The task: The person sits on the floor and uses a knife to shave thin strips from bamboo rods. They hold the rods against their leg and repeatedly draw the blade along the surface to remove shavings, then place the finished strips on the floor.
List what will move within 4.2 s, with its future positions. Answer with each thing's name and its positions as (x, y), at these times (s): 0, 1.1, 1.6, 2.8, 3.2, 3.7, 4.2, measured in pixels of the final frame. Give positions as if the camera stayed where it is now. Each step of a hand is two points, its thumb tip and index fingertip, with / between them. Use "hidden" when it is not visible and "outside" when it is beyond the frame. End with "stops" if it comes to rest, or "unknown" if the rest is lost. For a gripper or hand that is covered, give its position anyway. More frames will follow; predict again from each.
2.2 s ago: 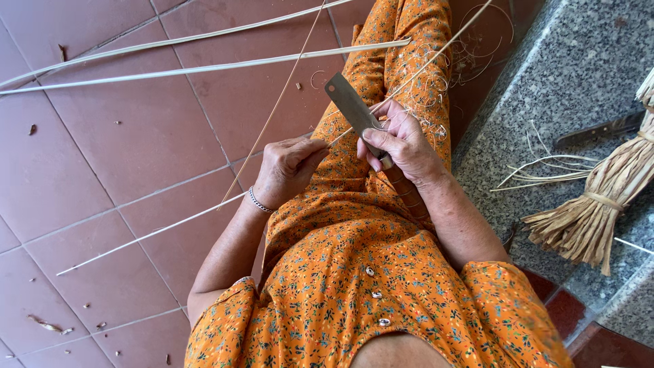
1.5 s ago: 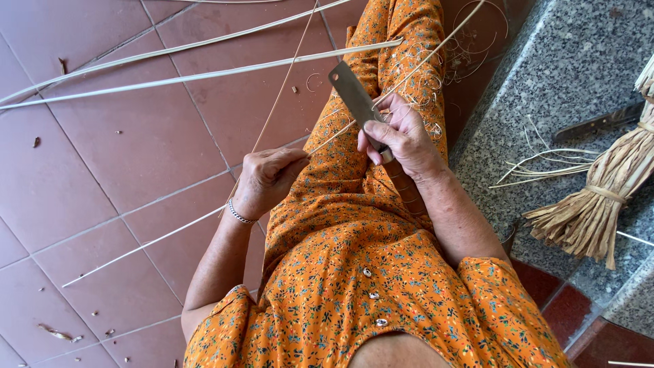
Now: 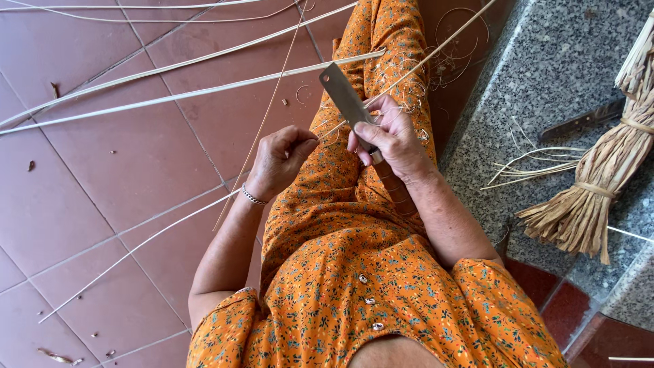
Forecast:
cleaver knife with wooden handle: (368, 138) (418, 108) (421, 107) (429, 109) (442, 105) (410, 131) (401, 138)
long thin pale bamboo strip: (271, 172) (263, 152) (244, 147) (265, 153) (249, 170) (254, 163) (254, 168)
left hand: (316, 145)/(313, 141) (229, 167)/(228, 165) (209, 155)/(207, 149) (341, 126)/(341, 119) (331, 132)/(334, 123) (355, 128)/(361, 117) (352, 131)/(358, 122)
right hand: (359, 124)/(362, 111) (413, 88)/(420, 77) (419, 84)/(425, 76) (427, 91)/(432, 81) (440, 86)/(448, 70) (405, 116)/(406, 97) (398, 124)/(399, 104)

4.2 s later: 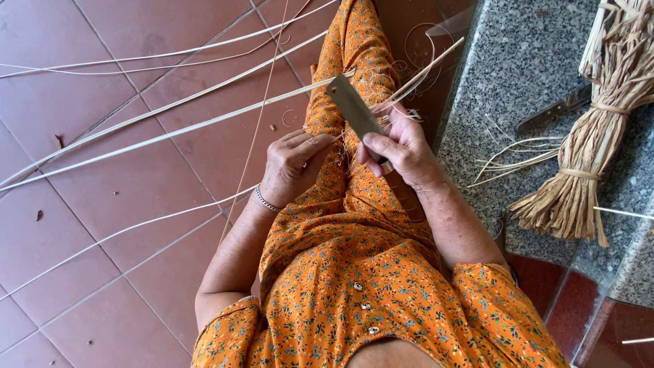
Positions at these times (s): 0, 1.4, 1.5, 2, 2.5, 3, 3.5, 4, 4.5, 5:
cleaver knife with wooden handle: (375, 148) (370, 151) (374, 148) (379, 144) (381, 134) (421, 124) (366, 159) (356, 147) (360, 147) (362, 120)
long thin pale bamboo strip: (240, 193) (239, 202) (236, 202) (237, 204) (216, 218) (212, 221) (181, 244) (239, 232) (253, 224) (213, 199)
left hand: (328, 148)/(331, 138) (326, 158)/(329, 147) (327, 160)/(329, 151) (340, 146)/(341, 137) (336, 126)/(337, 122) (314, 124)/(314, 120) (333, 136)/(333, 124) (327, 133)/(326, 121) (334, 141)/(334, 134) (288, 151)/(287, 147)
right hand: (369, 136)/(369, 117) (364, 139)/(365, 126) (367, 132)/(370, 127) (371, 132)/(371, 108) (373, 121)/(373, 95) (417, 85)/(404, 62) (348, 140)/(341, 123) (336, 134)/(332, 119) (342, 137)/(339, 123) (352, 104)/(355, 92)

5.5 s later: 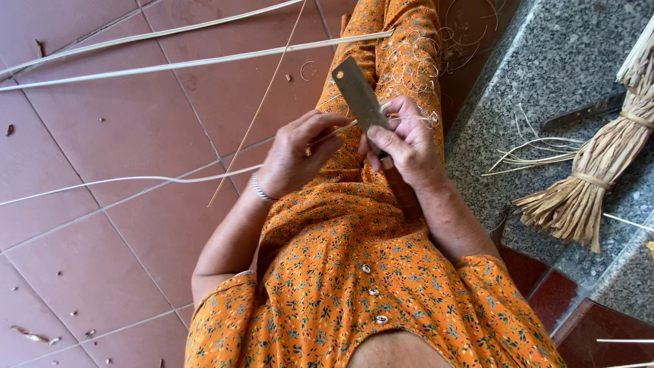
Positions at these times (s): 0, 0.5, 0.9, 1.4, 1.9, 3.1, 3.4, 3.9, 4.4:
cleaver knife with wooden handle: (378, 139) (414, 151) (437, 171) (429, 154) (416, 159) (417, 165) (416, 169) (411, 171) (407, 171)
long thin pale bamboo strip: (209, 178) (197, 157) (191, 127) (190, 139) (191, 128) (192, 120) (192, 120) (201, 118) (201, 118)
left hand: (337, 141)/(342, 123) (345, 126)/(341, 122) (359, 108)/(360, 100) (377, 114)/(384, 108) (386, 131)/(382, 127) (387, 138)/(381, 135) (387, 140)/(383, 136) (386, 142)/(380, 139) (387, 147)/(378, 141)
right hand: (374, 127)/(383, 115) (420, 141)/(428, 102) (444, 157)/(461, 121) (459, 133)/(419, 130) (436, 149)/(395, 114) (442, 160)/(397, 131) (442, 162)/(397, 132) (436, 165)/(394, 134) (430, 166)/(394, 138)

